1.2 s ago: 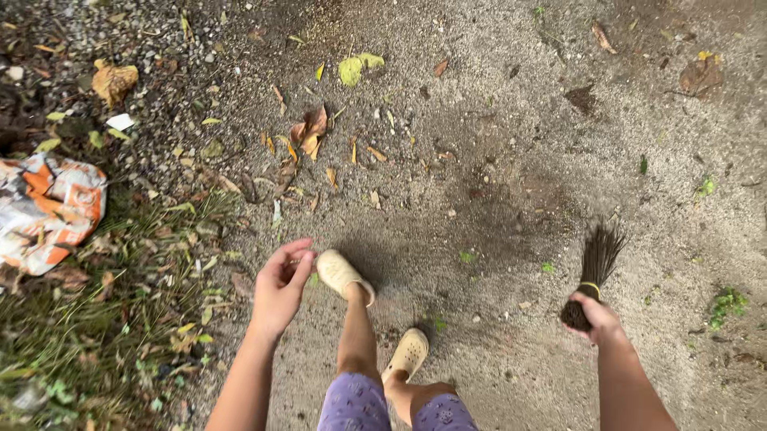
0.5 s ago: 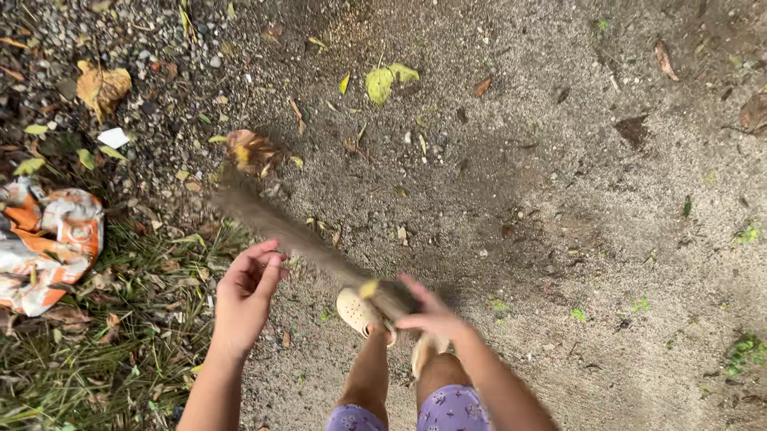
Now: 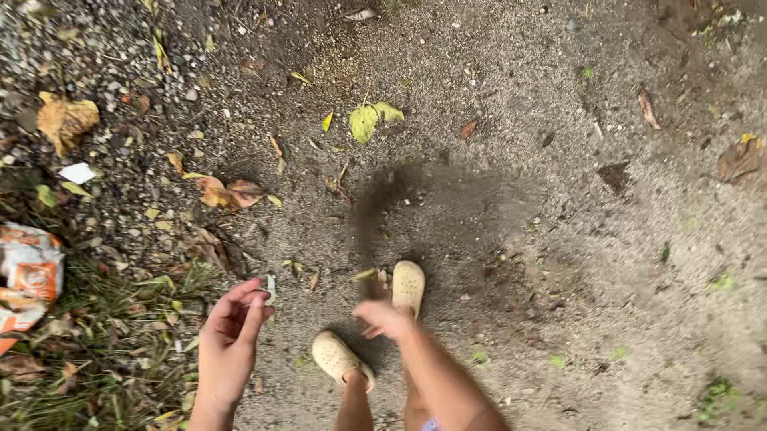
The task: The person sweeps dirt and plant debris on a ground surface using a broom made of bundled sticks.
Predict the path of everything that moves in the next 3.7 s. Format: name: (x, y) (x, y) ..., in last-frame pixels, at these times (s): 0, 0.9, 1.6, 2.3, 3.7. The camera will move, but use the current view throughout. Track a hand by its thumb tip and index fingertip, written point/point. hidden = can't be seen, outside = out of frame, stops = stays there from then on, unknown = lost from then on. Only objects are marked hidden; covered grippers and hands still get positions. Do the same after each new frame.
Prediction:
stick broom with yellow band: (369, 245) (315, 209) (337, 256) (332, 346) (375, 275)
broad yellow-green leaf: (362, 123) (303, 124) (212, 105) stops
small yellow-green leaf: (388, 113) (290, 94) (211, 66) stops
left hand: (259, 300)/(259, 281) (329, 254)/(326, 237) (261, 289)/(261, 267) (175, 347)/(171, 321) (85, 377)/(73, 358)
right hand: (363, 303)/(358, 291) (358, 269)/(358, 235) (353, 312)/(359, 298) (301, 414)/(309, 406) (347, 333)/(348, 317)

